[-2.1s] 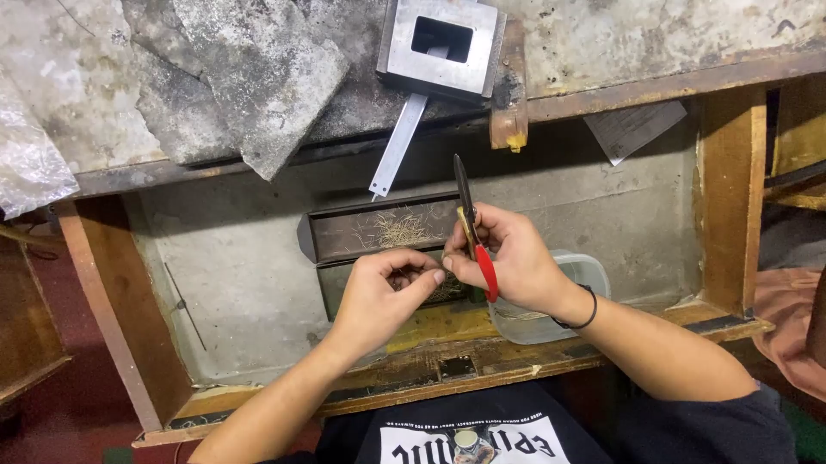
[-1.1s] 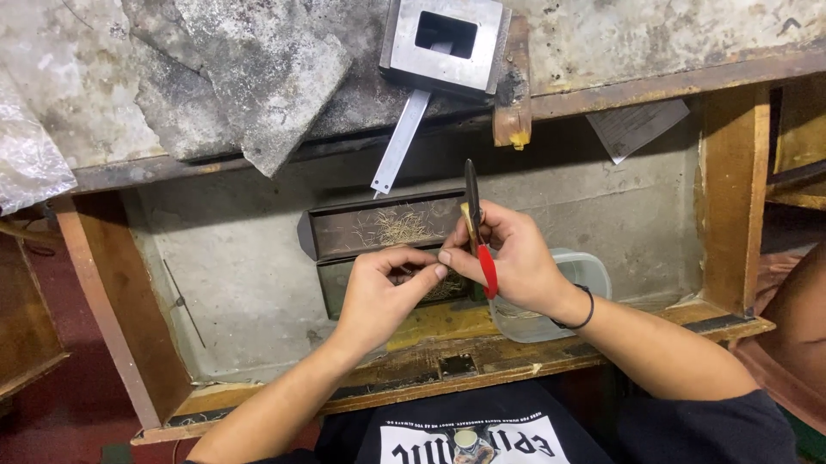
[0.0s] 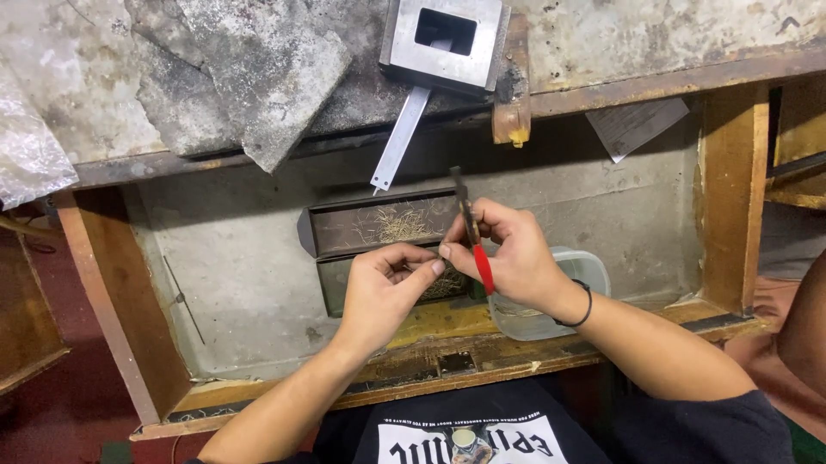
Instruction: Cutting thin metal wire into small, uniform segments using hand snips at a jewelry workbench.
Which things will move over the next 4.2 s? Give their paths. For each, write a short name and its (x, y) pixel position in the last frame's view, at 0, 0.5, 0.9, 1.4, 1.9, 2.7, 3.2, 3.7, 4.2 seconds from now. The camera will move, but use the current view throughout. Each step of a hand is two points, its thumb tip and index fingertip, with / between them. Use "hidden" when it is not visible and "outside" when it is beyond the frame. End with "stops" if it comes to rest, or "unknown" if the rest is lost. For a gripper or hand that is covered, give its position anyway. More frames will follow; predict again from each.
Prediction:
snips with red and yellow handles: (470, 222) (479, 229) (467, 250) (472, 243) (473, 232) (465, 230) (457, 244) (444, 249) (460, 235)
small bunch of thin wires: (440, 259) (412, 249) (410, 253) (412, 251) (414, 250) (415, 252) (441, 269) (449, 276) (451, 272)
left hand: (442, 264)/(441, 257) (411, 254)/(413, 252) (410, 256)/(408, 257) (412, 257)/(412, 257) (417, 256)/(415, 253) (419, 258)/(417, 255) (439, 272)/(439, 272) (449, 281)/(449, 277) (449, 279)/(446, 275)
right hand: (440, 251)/(450, 237) (491, 268)/(516, 231) (495, 281)/(494, 247) (499, 270)/(501, 236) (494, 262)/(498, 233) (486, 264)/(487, 236) (452, 267)/(461, 235) (453, 280)/(455, 248) (460, 263)/(464, 240)

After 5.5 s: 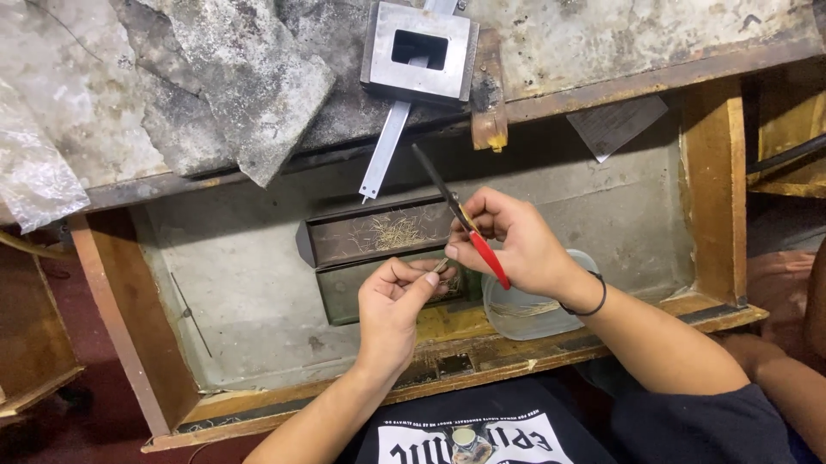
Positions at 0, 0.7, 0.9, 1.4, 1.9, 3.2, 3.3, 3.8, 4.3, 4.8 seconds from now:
snips with red and yellow handles: (460, 213) (441, 255) (446, 248) (447, 250) (445, 256) (464, 222) (473, 211) (507, 173) (508, 171) (503, 175)
small bunch of thin wires: (440, 267) (389, 259) (388, 260) (394, 261) (396, 261) (389, 253) (385, 245) (373, 211) stops
left hand: (437, 274)/(430, 279) (380, 266)/(370, 277) (387, 267)/(378, 276) (389, 269)/(380, 276) (386, 269)/(379, 276) (389, 261)/(379, 269) (384, 252)/(375, 260) (373, 223)/(365, 231) stops
right hand: (448, 253)/(456, 228) (461, 287)/(467, 263) (467, 274)/(471, 256) (471, 282)/(474, 262) (467, 288)/(476, 267) (481, 250)/(492, 239) (487, 238)/(501, 230) (512, 203)/(527, 197) (510, 203)/(528, 193) (505, 207)/(525, 197)

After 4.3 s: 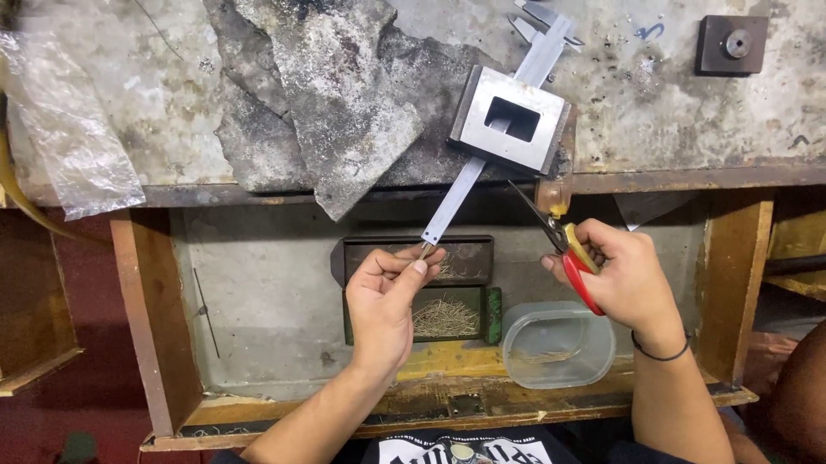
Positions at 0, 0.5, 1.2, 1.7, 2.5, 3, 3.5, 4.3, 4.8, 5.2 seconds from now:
snips with red and yellow handles: (555, 233) (550, 237) (524, 286) (491, 285) (480, 276) (477, 278) (474, 297) (478, 312) stops
small bunch of thin wires: (425, 251) (425, 251) (425, 253) (425, 253) (426, 252) (425, 255) (426, 279) (432, 294) stops
left hand: (423, 262)/(413, 270) (424, 262)/(414, 268) (424, 263)/(414, 269) (423, 261)/(413, 268) (426, 265)/(418, 268) (425, 266)/(417, 268) (426, 285)/(418, 292) (431, 301)/(418, 306) stops
right hand: (552, 265)/(571, 259) (548, 268)/(568, 262) (510, 317)/(522, 298) (496, 319)/(516, 308) (481, 315)/(503, 302) (477, 312)/(501, 305) (480, 331)/(507, 327) (491, 341)/(515, 340) stops

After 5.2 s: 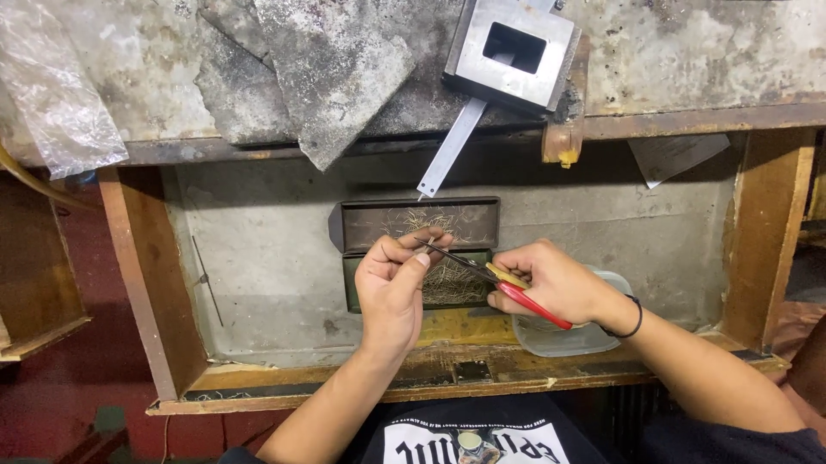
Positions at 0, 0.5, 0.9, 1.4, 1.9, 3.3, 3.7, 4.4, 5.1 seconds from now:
snips with red and yellow handles: (479, 269) (476, 269) (473, 270) (469, 262) (503, 246) (549, 207) (572, 196) (582, 187) (589, 183)
left hand: (428, 254)/(414, 262) (430, 255)/(416, 264) (428, 255)/(416, 264) (418, 256)/(409, 263) (417, 261)/(411, 266) (558, 316)/(555, 318) (560, 330)/(556, 327) (572, 344)/(560, 327) (575, 335)/(566, 322)
right hand: (494, 300)/(517, 298) (488, 305)/(505, 298) (487, 302)/(506, 299) (490, 289)/(512, 288) (519, 279)/(551, 276) (580, 248)/(587, 225) (599, 238)/(612, 218) (608, 228)/(623, 209) (615, 224)/(632, 207)

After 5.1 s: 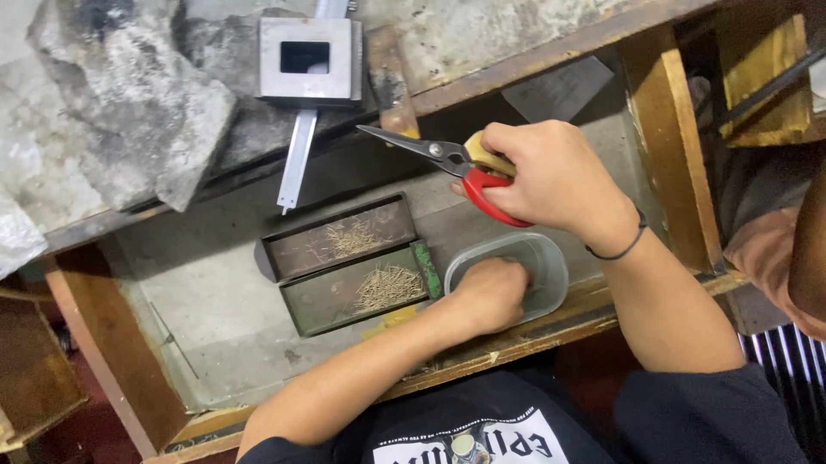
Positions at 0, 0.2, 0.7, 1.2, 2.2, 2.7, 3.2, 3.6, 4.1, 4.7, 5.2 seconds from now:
snips with red and yellow handles: (448, 155) (447, 155) (442, 156) (439, 161) (471, 184) (380, 261) (390, 260) (387, 280) (379, 290) (367, 297) (363, 297)
small bunch of thin wires: hidden hidden hidden hidden (441, 237) (337, 247) (347, 242) (346, 242) (345, 247) stops
left hand: (519, 306)/(510, 295) (511, 291)/(512, 284) (513, 291)/(510, 293) (496, 300)/(505, 291) (434, 255)/(428, 219) (333, 255)/(325, 219) (341, 254)/(334, 219) (344, 253)/(338, 222) (345, 257)/(338, 224) (340, 256)/(332, 212) (341, 258)/(335, 214)
right hand: (487, 185)/(494, 165) (481, 186)/(490, 164) (488, 176)/(499, 164) (488, 182)/(503, 171) (435, 224)/(458, 197) (352, 288)/(365, 256) (358, 278)/(375, 252) (351, 270)/(368, 257) (347, 270)/(359, 265) (339, 270)/(352, 269) (339, 270)/(350, 269)

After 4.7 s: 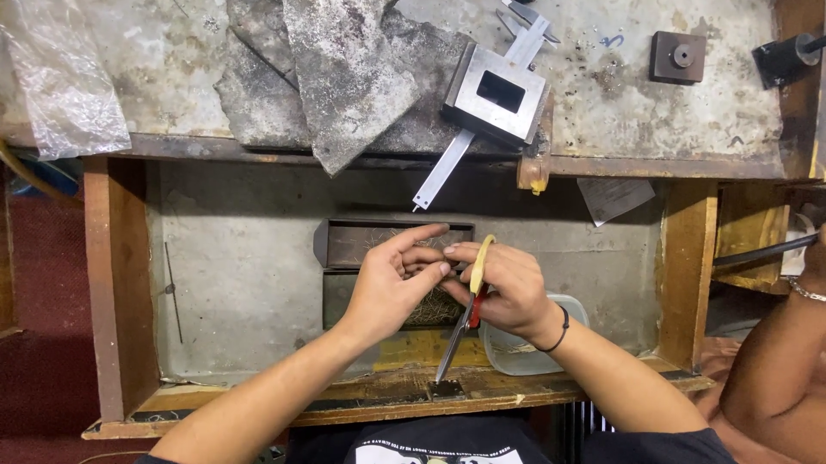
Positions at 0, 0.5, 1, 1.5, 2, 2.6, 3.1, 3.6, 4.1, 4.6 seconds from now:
snips with red and yellow handles: (467, 313) (463, 312) (466, 309) (487, 277) (497, 255) (507, 238) (509, 233) (508, 232) (502, 231) (510, 240)
small bunch of thin wires: (447, 262) (447, 263) (450, 264) (448, 264) (456, 271) (460, 269) (461, 267) (460, 267) (460, 268) (472, 274)
left hand: (444, 267)/(444, 224) (442, 268)/(444, 226) (445, 272)/(440, 237) (444, 269)/(450, 259) (452, 279)/(458, 271) (461, 278)/(456, 264) (461, 272)/(457, 266) (458, 271)/(457, 264) (460, 270)/(457, 267) (469, 276)/(463, 275)
right hand: (442, 279)/(462, 283) (442, 279)/(459, 283) (446, 278)/(464, 280) (449, 275)/(472, 266) (460, 267)/(477, 261) (462, 261)/(478, 254) (465, 259)/(481, 253) (463, 261)/(478, 253) (462, 262)/(477, 251) (477, 269)/(490, 258)

